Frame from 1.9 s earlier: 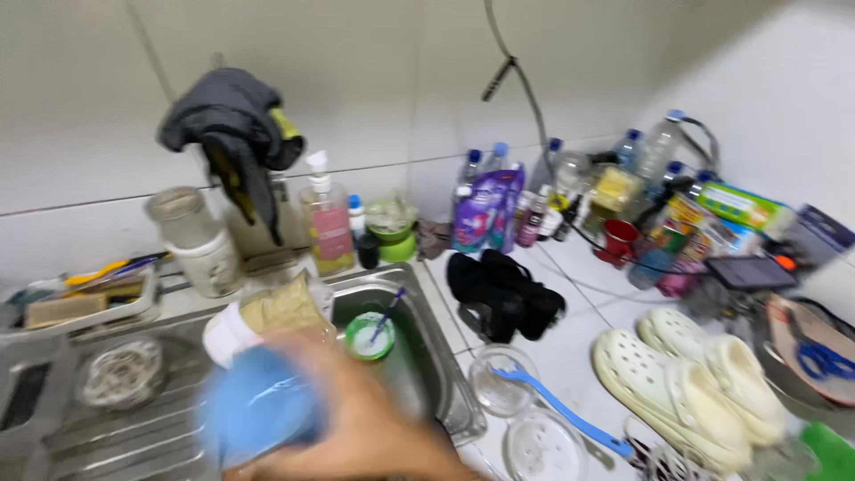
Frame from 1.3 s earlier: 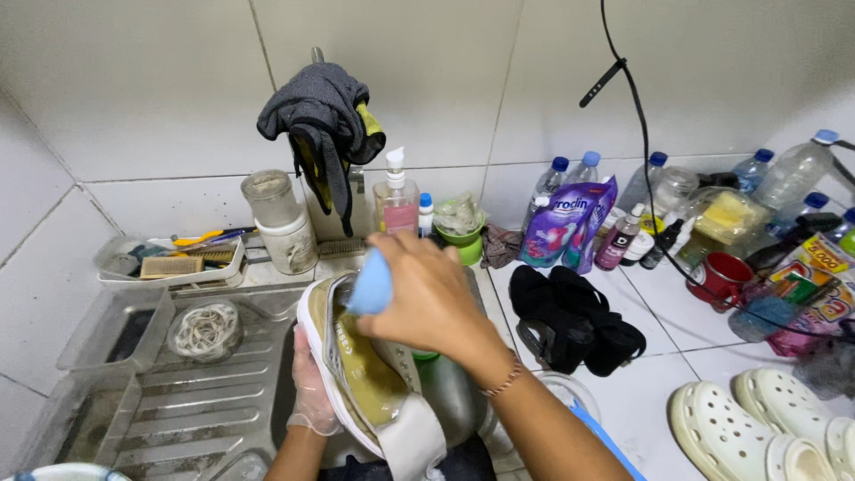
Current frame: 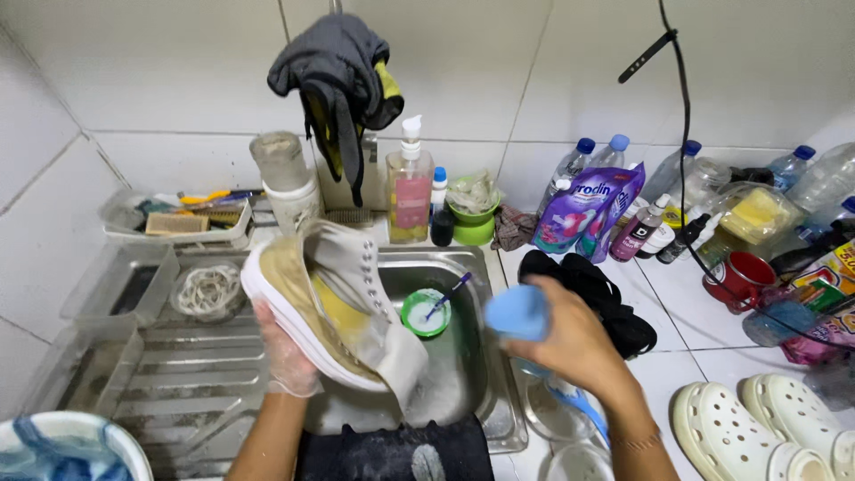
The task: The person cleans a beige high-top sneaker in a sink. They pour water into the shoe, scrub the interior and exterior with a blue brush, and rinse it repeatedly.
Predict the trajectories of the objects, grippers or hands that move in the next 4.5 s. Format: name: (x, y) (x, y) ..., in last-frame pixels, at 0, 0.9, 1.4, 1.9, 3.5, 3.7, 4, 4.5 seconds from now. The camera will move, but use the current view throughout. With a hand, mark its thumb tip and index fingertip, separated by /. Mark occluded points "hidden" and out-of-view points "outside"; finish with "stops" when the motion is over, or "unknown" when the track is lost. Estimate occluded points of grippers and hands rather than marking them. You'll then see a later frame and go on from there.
beige high-top sneaker: (334, 314) (320, 319) (317, 359) (335, 313) (358, 302) (316, 297) (300, 304) (296, 311)
light blue plastic cup: (518, 314) (532, 338) stops
left hand: (258, 310)/(306, 279) (240, 352)/(260, 291) (364, 413)/(322, 341) (268, 366)/(324, 324) (357, 371)/(303, 295) (336, 364)/(268, 294) (324, 368)/(269, 307) (303, 377)/(241, 312)
right hand: (503, 355)/(528, 287) (457, 351)/(478, 343) (414, 333)/(403, 328) (395, 345)/(377, 333) (380, 293)/(342, 275) (384, 311)/(372, 308) (373, 317)/(382, 326) (407, 309)/(391, 307)

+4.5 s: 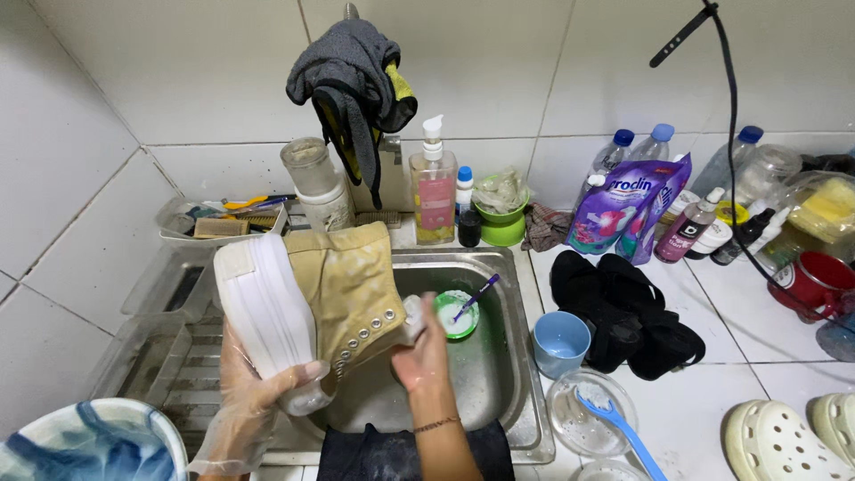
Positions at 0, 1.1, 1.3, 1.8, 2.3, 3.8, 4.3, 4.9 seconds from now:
beige high-top sneaker: (314, 307) (287, 302) (261, 305) (274, 311) (345, 346) (364, 383) stops
light blue plastic cup: (561, 343) (561, 343) (561, 343) (498, 302) (80, 470) (367, 337) (354, 304) (382, 303)
left hand: (314, 372)/(262, 307) (297, 375)/(239, 309) (275, 373)/(236, 316) (274, 344)/(276, 323) (312, 348)/(338, 329) (342, 351)/(371, 349) (391, 415)/(414, 411) (363, 427)/(394, 420)
right hand: (425, 307)/(411, 305) (418, 379)/(431, 378) (488, 347)/(527, 344) (460, 324)/(534, 284) outside (378, 386)/(344, 301) (371, 354)/(323, 273) (394, 350)/(348, 271)

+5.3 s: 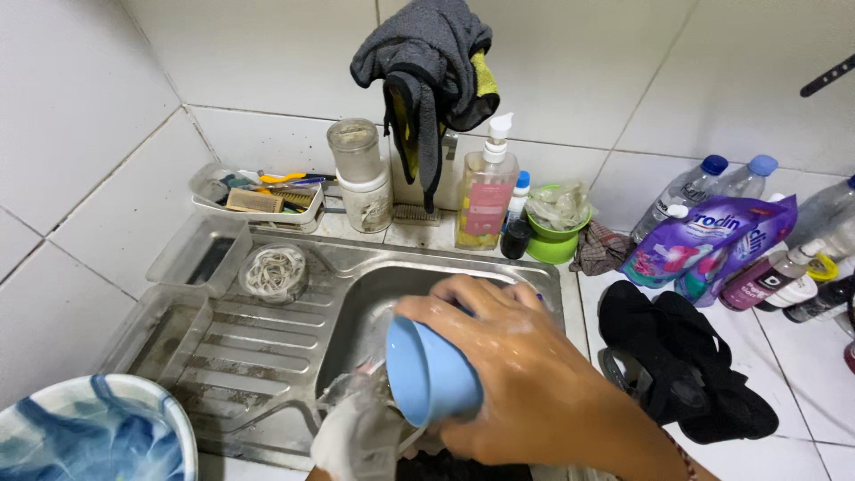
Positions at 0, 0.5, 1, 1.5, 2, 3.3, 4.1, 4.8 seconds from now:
beige high-top sneaker: (382, 397) (383, 394) (411, 363) (400, 379) (396, 381) (405, 390) (384, 377) (370, 362)
light blue plastic cup: (432, 370) (451, 393) (490, 315) (443, 341) (442, 360) (611, 400) stops
right hand: (437, 433)/(394, 318) (459, 452)/(410, 337) (497, 383)/(469, 254) (462, 397)/(426, 286) (470, 412)/(420, 323) (453, 352)/(471, 322) (503, 397)/(489, 376) (449, 359)/(439, 363)

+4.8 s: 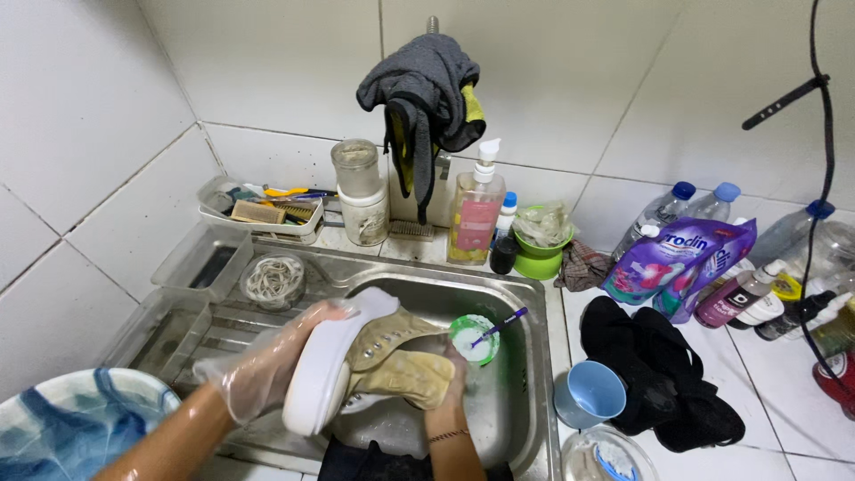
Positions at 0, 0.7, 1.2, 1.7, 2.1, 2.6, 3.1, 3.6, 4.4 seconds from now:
beige high-top sneaker: (367, 361) (420, 313) (454, 331) (415, 272) (363, 291) (307, 293) (359, 336) (329, 355) (345, 351)
light blue plastic cup: (589, 394) (589, 394) (589, 394) (589, 394) (589, 394) (596, 370) (88, 455) outside (373, 299)
left hand: (348, 317)/(364, 336) (377, 380)/(413, 254) (410, 378)/(436, 264) (387, 334)/(383, 220) (339, 338)/(321, 236) (288, 340)/(291, 293) (373, 377)/(313, 315) (338, 393)/(281, 333) (318, 355)/(298, 320)
right hand: (442, 365)/(432, 369) (399, 371)/(411, 363) (399, 358)/(363, 369) (403, 381)/(398, 401) (541, 392)/(622, 373) (567, 367)/(658, 363) outside outside (375, 349)/(375, 261)

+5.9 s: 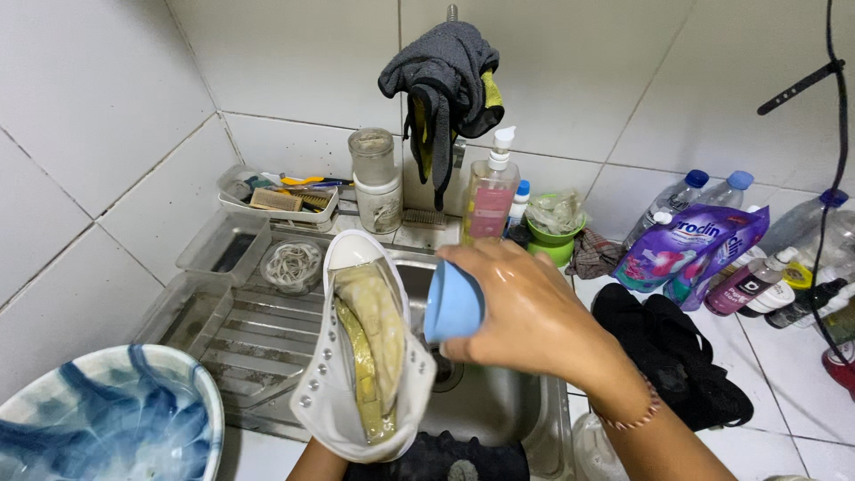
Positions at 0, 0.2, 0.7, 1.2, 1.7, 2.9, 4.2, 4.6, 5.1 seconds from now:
beige high-top sneaker: (366, 350) (363, 349) (381, 355) (384, 352) (408, 292) (419, 322) (407, 448) (430, 401) (428, 408)
light blue plastic cup: (454, 303) (460, 305) (448, 341) (511, 280) (601, 367) (601, 378) stops
long-handled blue brush: hidden (614, 445) (614, 445) (614, 445) (614, 445) (614, 445) (614, 445) outside (698, 473)
left hand: (435, 332)/(418, 370) (453, 337)/(442, 321) (475, 332)/(450, 307) (330, 381)/(395, 374) (402, 309)/(415, 263) (432, 344)/(377, 275) (426, 418)/(438, 420) (399, 387)/(402, 389) (389, 397)/(389, 395)
right hand: (449, 358)/(440, 254) (458, 364)/(444, 264) (457, 389)/(433, 308) (502, 334)/(519, 252) (582, 382)/(623, 344) (442, 355)/(437, 355) (428, 399)/(429, 396) (637, 473)/(641, 479) outside/(685, 450)

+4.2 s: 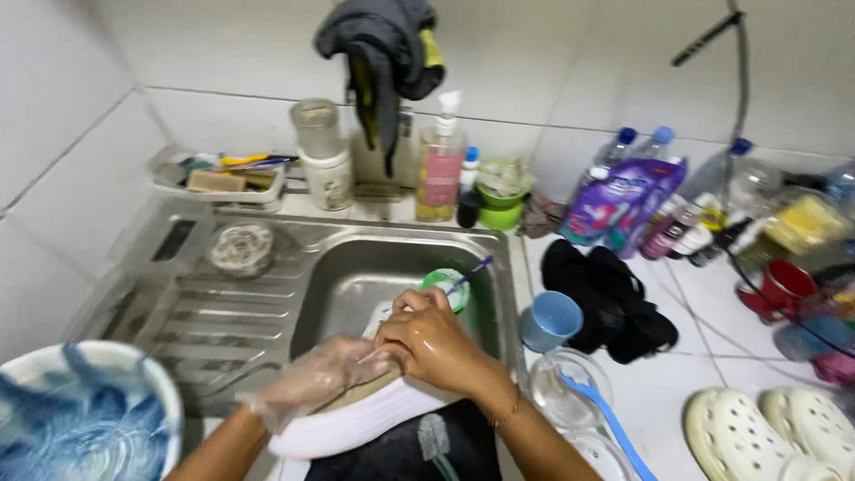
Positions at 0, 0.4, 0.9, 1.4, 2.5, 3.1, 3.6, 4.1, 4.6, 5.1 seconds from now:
beige high-top sneaker: (374, 401) (394, 357) (393, 363) (387, 370) (367, 382) (364, 379) (363, 372) (361, 376) (369, 387) (373, 357)
long-handled blue brush: (605, 414) (627, 445) (634, 388) (515, 346) (433, 303) (426, 292) (416, 266) (399, 287) (380, 306) (417, 248)
left hand: (390, 369)/(402, 372) (363, 347)/(366, 350) (353, 356)/(354, 357) (363, 355)/(357, 362) (352, 356)/(357, 370) (351, 350)/(362, 363) (346, 344)/(358, 353) (347, 345)/(358, 349) (356, 354)/(363, 353) (347, 359)/(367, 362)
right hand: (391, 353)/(392, 351) (586, 400)/(590, 406) (620, 403)/(624, 374) (475, 340)/(473, 355) (388, 325)/(411, 355) (377, 337)/(395, 350) (368, 319)/(382, 333) (348, 343)/(377, 349) (342, 376)/(367, 372) (389, 290)/(413, 309)

